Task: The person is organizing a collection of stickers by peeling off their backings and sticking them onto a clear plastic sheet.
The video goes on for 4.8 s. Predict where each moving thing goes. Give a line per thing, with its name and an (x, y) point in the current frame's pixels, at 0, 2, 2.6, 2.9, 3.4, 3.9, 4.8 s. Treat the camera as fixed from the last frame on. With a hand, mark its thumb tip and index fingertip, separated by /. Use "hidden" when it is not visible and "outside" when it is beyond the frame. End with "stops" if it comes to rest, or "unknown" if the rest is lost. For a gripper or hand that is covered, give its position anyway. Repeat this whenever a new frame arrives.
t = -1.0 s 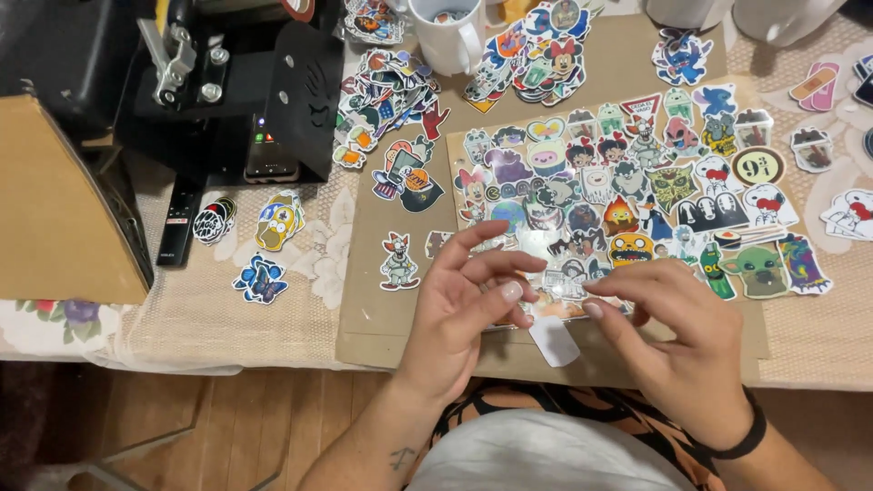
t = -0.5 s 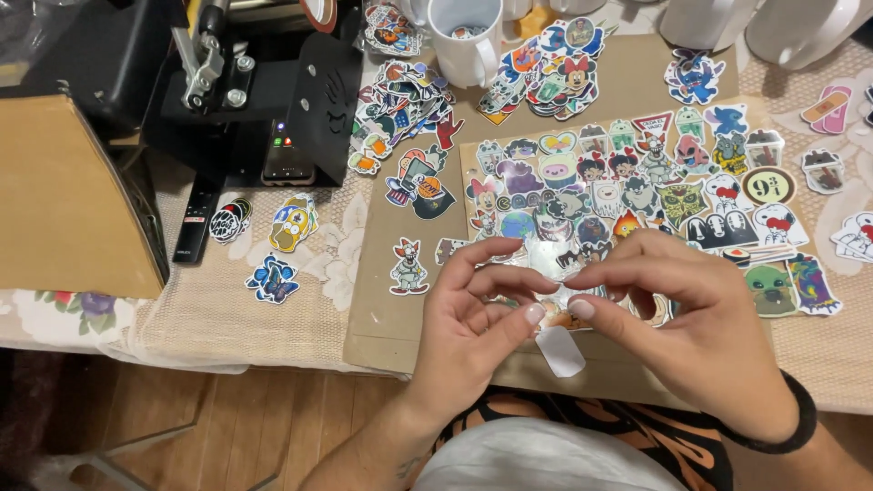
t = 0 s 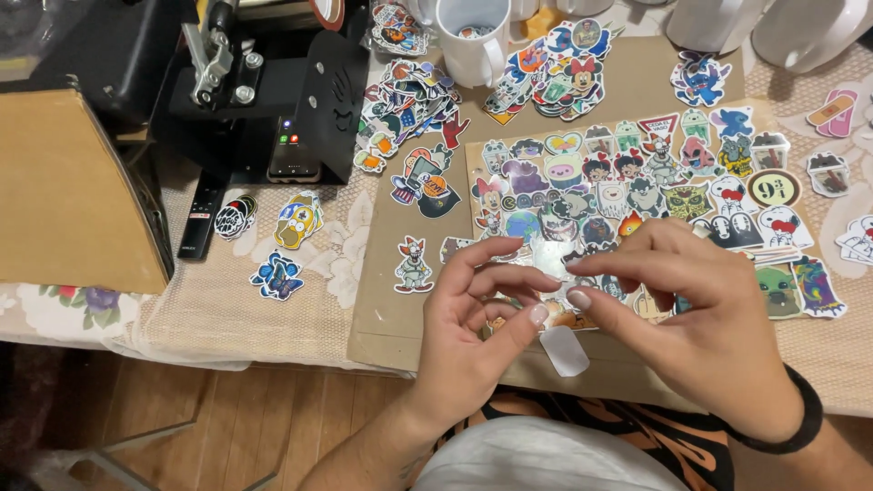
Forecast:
small piece of clear tape: (562, 289) (597, 242) (607, 269) (607, 275) (632, 279) (632, 268) (627, 293)
left hand: (542, 312)/(518, 247) (334, 244)/(333, 237) (546, 322)/(555, 327) (595, 330)/(596, 332) (615, 286)/(628, 259) (621, 269)/(598, 157) (608, 276)/(581, 202)
right hand: (578, 293)/(576, 270) (618, 244)/(592, 247) (634, 276)/(612, 273) (637, 278)/(615, 281) (645, 298)/(638, 295) (652, 286)/(651, 270) (682, 333)/(654, 298)

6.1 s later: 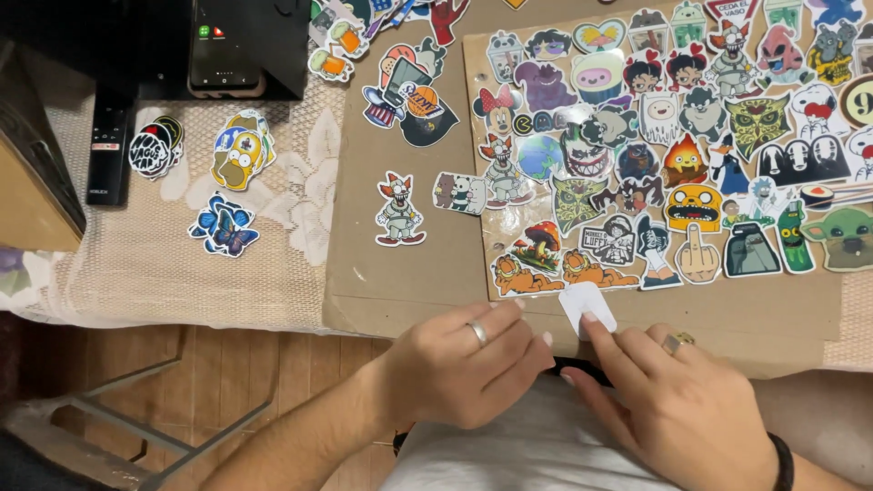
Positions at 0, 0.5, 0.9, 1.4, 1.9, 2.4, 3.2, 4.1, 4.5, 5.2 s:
three bears sticker with white back: (587, 308) (555, 338) (526, 240) (529, 183) (528, 214) (526, 213) (514, 205) (519, 210) (520, 211) (527, 207)
left hand: (551, 356)/(538, 346) (535, 325)/(537, 328) (490, 256)/(495, 212) (509, 218)/(500, 195) (504, 191)/(520, 200) (496, 183)/(522, 169) (485, 167)/(513, 153) (493, 175)/(520, 159) (495, 178)/(522, 164) (483, 187)/(512, 158)
right hand: (570, 378)/(592, 322) (576, 359)/(561, 324) (554, 237)/(550, 231) (550, 207)/(558, 179) (600, 202)/(595, 201) (580, 248)/(575, 238) (542, 268)/(550, 233) (545, 266)/(554, 239) (544, 268)/(555, 241) (545, 268)/(532, 226)

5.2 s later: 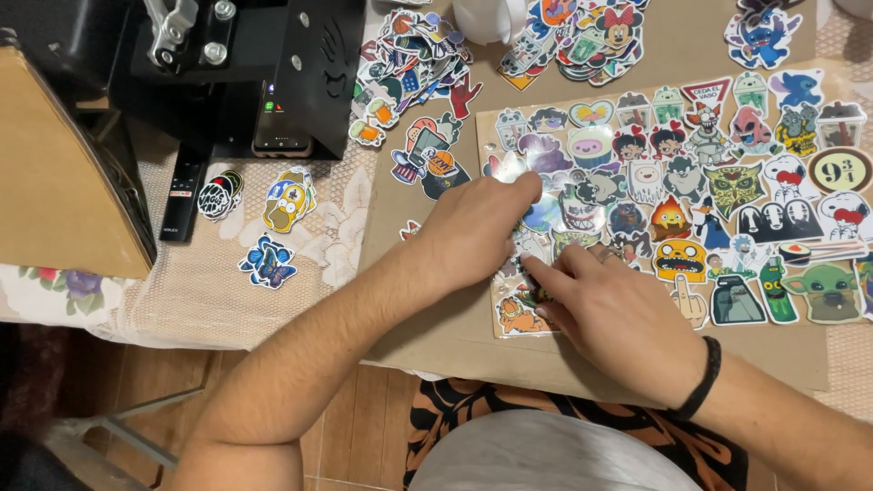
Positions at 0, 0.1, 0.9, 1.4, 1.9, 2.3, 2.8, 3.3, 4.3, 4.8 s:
three bears sticker with white back: (528, 251) (527, 252) (517, 254) (528, 242) (558, 225) (557, 226) (556, 227) (578, 235) (519, 216) (540, 202)
red mushroom sticker with white back: (529, 291) (529, 291) (529, 291) (529, 291) (529, 291) (541, 296) (537, 328) (522, 333) (499, 259) (505, 262)
left hand: (489, 232)/(514, 208) (496, 230)/(512, 200) (497, 303)/(493, 245) (501, 300)/(498, 254) (538, 292)/(544, 269) (522, 278)/(529, 282) (497, 340)/(503, 342) (498, 376)/(509, 363) (523, 321)/(501, 285) (521, 321)/(508, 286)
right hand: (544, 306)/(532, 268) (544, 307)/(534, 269) (532, 267)/(532, 245) (541, 249)/(555, 249) (572, 228)/(580, 233) (569, 230)/(577, 233) (568, 234)/(570, 226) (594, 248)/(605, 245) (544, 279)/(530, 226) (548, 268)/(547, 211)

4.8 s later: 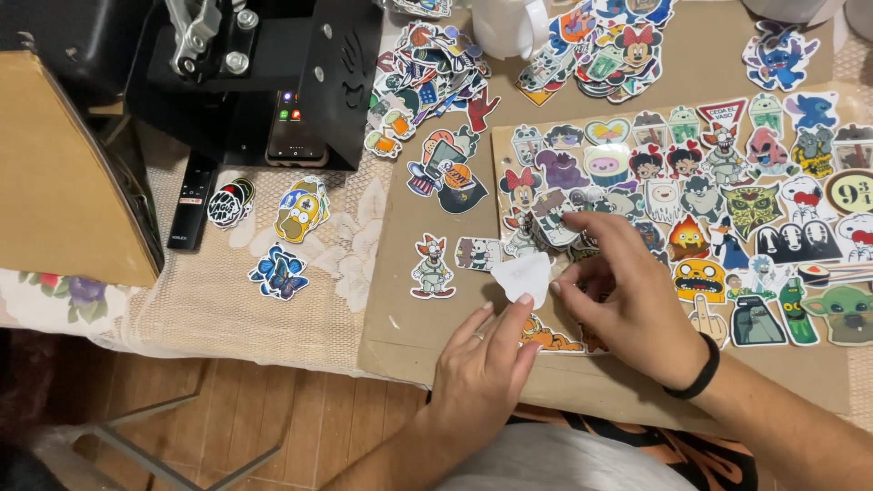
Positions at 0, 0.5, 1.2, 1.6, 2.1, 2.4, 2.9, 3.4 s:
three bears sticker with white back: (557, 218) (655, 252) (644, 477) (634, 393) (606, 303) (584, 288) (664, 233) (668, 233)
red mushroom sticker with white back: (522, 278) (543, 345) (579, 389) (573, 393) (577, 385) (576, 384) (556, 299) (553, 299)
left hand: (534, 336)/(524, 303) (535, 382)/(539, 375) (569, 455)/(576, 436) (565, 433)/(564, 411) (562, 422)/(561, 404) (571, 424)/(564, 407) (553, 299)/(535, 301) (551, 296)/(538, 287)
right hand: (563, 284)/(564, 227) (634, 324)/(678, 264) outside/(648, 457) (630, 420)/(667, 403) (576, 414)/(627, 312) (582, 401)/(596, 289) (670, 326)/(681, 235) (674, 322)/(682, 237)

